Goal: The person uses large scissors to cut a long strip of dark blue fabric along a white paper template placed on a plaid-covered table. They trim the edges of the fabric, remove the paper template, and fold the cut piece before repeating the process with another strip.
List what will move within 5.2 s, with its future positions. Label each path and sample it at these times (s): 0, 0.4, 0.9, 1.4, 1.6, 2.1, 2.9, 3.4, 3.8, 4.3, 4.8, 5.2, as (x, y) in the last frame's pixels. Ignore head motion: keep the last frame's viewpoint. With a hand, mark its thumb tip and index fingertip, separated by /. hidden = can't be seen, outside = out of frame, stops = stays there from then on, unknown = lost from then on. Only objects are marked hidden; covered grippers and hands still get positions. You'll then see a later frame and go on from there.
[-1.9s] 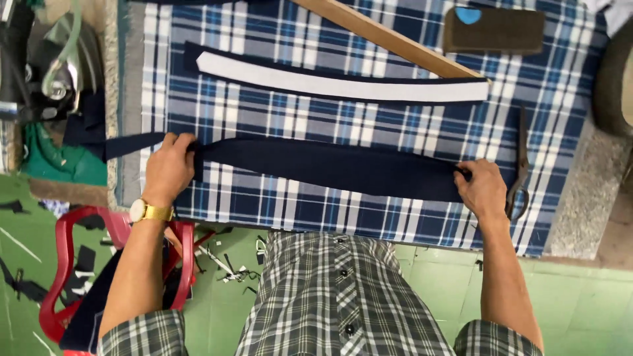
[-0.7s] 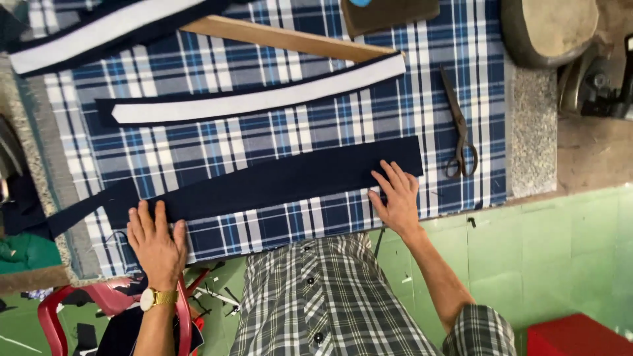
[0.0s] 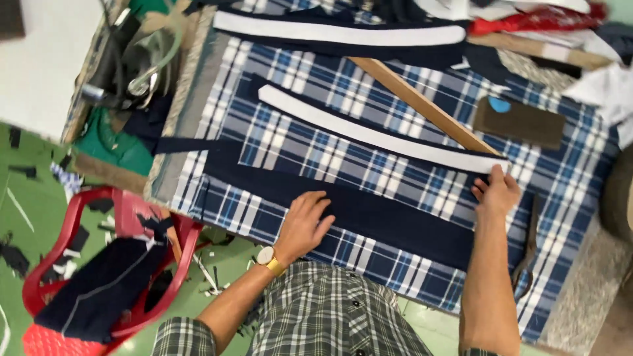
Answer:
plain dark blue fabric strip: (351, 209) (355, 209) (355, 209) (349, 205) (353, 206) (361, 206) (359, 192) (359, 192) (359, 192) (359, 192) (360, 191) (354, 191)
white template strip with navy backing: (376, 139) (380, 141) (380, 137) (380, 137) (380, 137) (380, 137) (380, 141) (383, 141) (390, 144) stops
left hand: (332, 215)/(328, 199) (286, 187)/(285, 178) (345, 186)/(345, 176) (240, 180)/(241, 173) (241, 173)/(241, 172) (235, 150)/(236, 149) (257, 109)/(248, 101) (262, 91)/(253, 86) (251, 94)/(247, 98) (270, 120)/(256, 104) (227, 158)/(231, 151) (225, 146)/(215, 136)
right hand: (498, 165)/(498, 175) (506, 172)/(510, 179) (496, 198)/(497, 195) (471, 263)/(474, 254) (476, 257)/(478, 255) (506, 248)/(507, 242) (496, 167)/(510, 169) (501, 167)/(508, 174) (524, 181)/(533, 182) (530, 206)/(540, 203) (461, 230)/(492, 229) (465, 229)/(493, 224)

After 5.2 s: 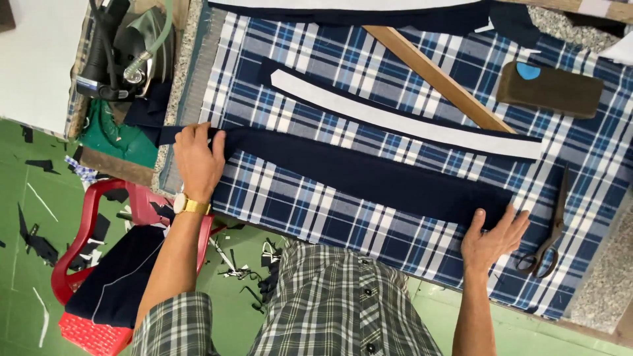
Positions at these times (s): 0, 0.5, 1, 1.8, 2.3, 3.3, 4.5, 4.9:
plain dark blue fabric strip: (361, 175) (356, 173) (377, 169) stops
white template strip with navy backing: (401, 124) (401, 124) (392, 123) (404, 125) (367, 183) (381, 187) (376, 185) (381, 186)
left hand: (223, 133)/(213, 123) (217, 122)/(216, 120) (268, 87)/(256, 72) (270, 88)/(264, 86) (260, 142)/(255, 133) (258, 137)/(251, 127) (262, 136)/(253, 125) (232, 151)/(227, 138)
right hand: (480, 211)/(512, 205) (475, 209)/(505, 202) (548, 185)/(568, 177) (573, 173)/(571, 170) (508, 212)/(517, 213) (510, 215)/(516, 214) (513, 217)/(520, 213) (539, 255)/(549, 242)

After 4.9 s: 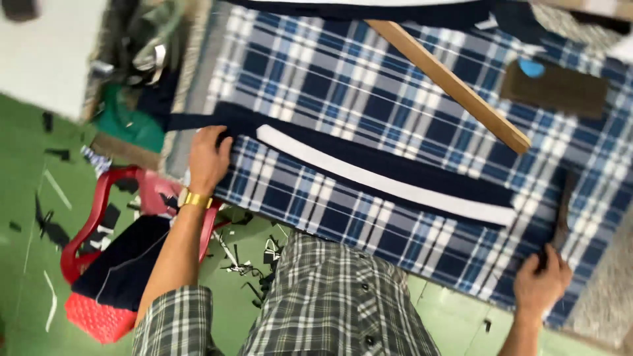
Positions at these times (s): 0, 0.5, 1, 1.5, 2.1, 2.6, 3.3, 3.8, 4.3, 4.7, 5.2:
large tailor's scissors: (562, 227) (560, 233) (342, 233) (204, 188) (208, 163) (208, 159) (350, 276) (471, 326) (542, 316) (602, 276) (599, 215)
dark blue fabric scrap with tail: hidden hidden hidden hidden (205, 118) (205, 117) (204, 123) (168, 177) hidden hidden hidden
left hand: (230, 139)/(225, 126) (220, 191)/(207, 178) (225, 147)/(222, 127) (222, 137)/(218, 130) (225, 136)/(220, 128) (225, 135)/(221, 127) (222, 130)/(223, 127) (215, 250)/(215, 241) (280, 262)/(269, 262) (447, 234)/(444, 215) (460, 224)/(454, 203)
right hand: (538, 257)/(549, 245) (547, 269)/(565, 250) (349, 269)/(345, 250) (204, 220)/(221, 210) (201, 187)/(217, 184) (205, 182)/(214, 177) (327, 297)/(335, 277) (433, 340)/(438, 318) (516, 345)/(514, 322) (622, 312)/(590, 291) (632, 250)/(603, 226)

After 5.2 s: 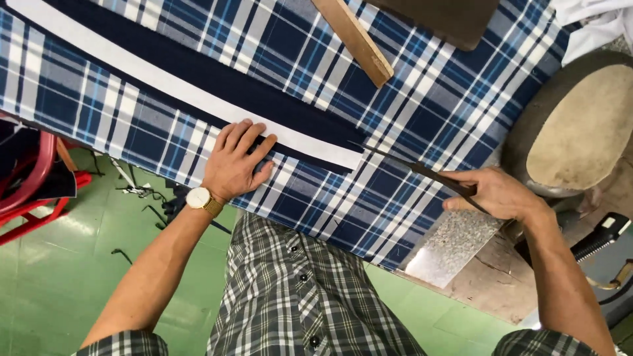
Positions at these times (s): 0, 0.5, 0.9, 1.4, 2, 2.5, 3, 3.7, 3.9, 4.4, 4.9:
plain dark blue fabric strip: (188, 69) (188, 73) (188, 73) (188, 76) (171, 62) (159, 57) (153, 54) (140, 49) (131, 43) (135, 51) (140, 54)
white template strip with navy backing: (178, 89) (179, 92) (181, 95) (183, 95) (168, 85) (157, 80) (148, 75) (136, 70) (129, 67) (132, 71) (136, 76)
large tailor's scissors: (420, 169) (409, 164) (408, 163) (388, 156) (367, 150) (343, 140) (320, 132) (280, 116) (275, 115) (242, 103) (218, 91)
left hand: (274, 164)/(275, 138) (274, 164)/(275, 137) (273, 164)/(274, 139) (274, 165)/(277, 139) (272, 162)/(276, 137) (267, 161)/(271, 136) (157, 109)/(143, 79) (128, 100)/(114, 68) (126, 101)/(112, 68) (124, 100)/(111, 68) (120, 100)/(108, 68)
right hand: (443, 208)/(434, 181) (431, 203)/(423, 170) (429, 198)/(426, 173) (405, 191)/(405, 169) (381, 182)/(385, 161) (355, 175)/(364, 158) (326, 166)/(338, 149) (284, 151)/(299, 132) (284, 149)/(292, 135) (247, 138)/(262, 126) (220, 124)/(240, 113)

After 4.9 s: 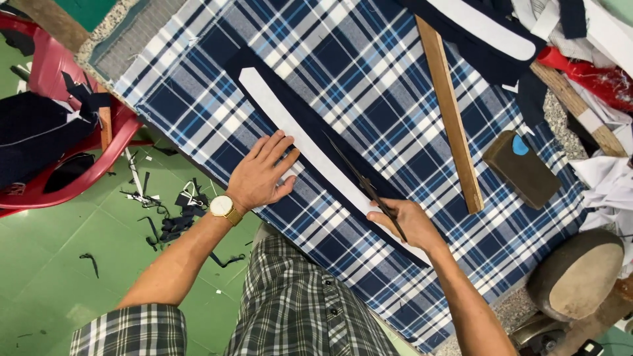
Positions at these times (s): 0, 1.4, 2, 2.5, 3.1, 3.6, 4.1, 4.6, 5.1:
plain dark blue fabric strip: (331, 150) (324, 151) (329, 156) (324, 148) (319, 140) (314, 135) (344, 164) stops
white template strip with navy backing: (320, 163) (317, 160) (318, 161) (315, 157) (313, 153) (314, 152) (332, 170) stops
large tailor's scissors: (367, 187) (327, 147) (314, 135) (304, 128) (295, 118) (292, 114) (398, 176) (475, 295) (497, 256)
long thin dark blue fabric scrap: hidden hidden hidden hidden (367, 178) (367, 178) (367, 178) (445, 225) (201, 287)
left hand: (298, 175)/(300, 151) (296, 177)/(298, 151) (295, 176)/(297, 152) (295, 176)/(297, 152) (295, 176)/(297, 152) (296, 176)/(298, 151) (299, 150)/(300, 131) (310, 103)/(307, 104) (136, 311)/(137, 313)
right hand: (369, 216)/(375, 206) (326, 177)/(340, 171) (313, 164)/(327, 162) (303, 157)/(319, 157) (294, 147)/(310, 151) (291, 145)/(302, 150) (380, 209)/(393, 192) (444, 297)/(446, 297) (465, 260)/(478, 263)

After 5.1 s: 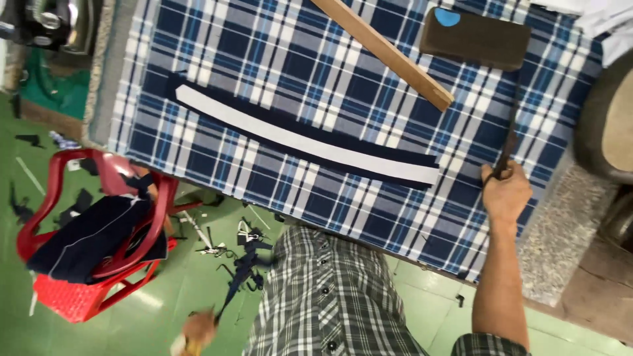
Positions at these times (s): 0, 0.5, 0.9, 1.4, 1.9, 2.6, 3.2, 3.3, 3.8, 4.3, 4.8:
plain dark blue fabric strip: (305, 133) (305, 133) (305, 133) (325, 140) (311, 145) outside outside outside outside hidden hidden
white template strip with navy backing: (302, 143) (302, 143) (318, 149) (323, 153) (307, 160) (289, 4) outside stops
left hand: (202, 325)/(205, 328) (203, 184)/(203, 178) (220, 118)/(219, 89) (223, 122)/(227, 101) (206, 127)/(213, 110) outside outside outside (219, 89)/(207, 57) (324, 163)/(308, 133) (253, 327)/(249, 328)
right hand: (486, 166)/(504, 162) (464, 174)/(479, 162) (435, 198)/(450, 192) (413, 163)/(447, 168) (396, 176)/(419, 176) outside outside (374, 54)/(395, 33) (359, 143)/(382, 128) (360, 148)/(382, 130) (274, 225)/(268, 216)

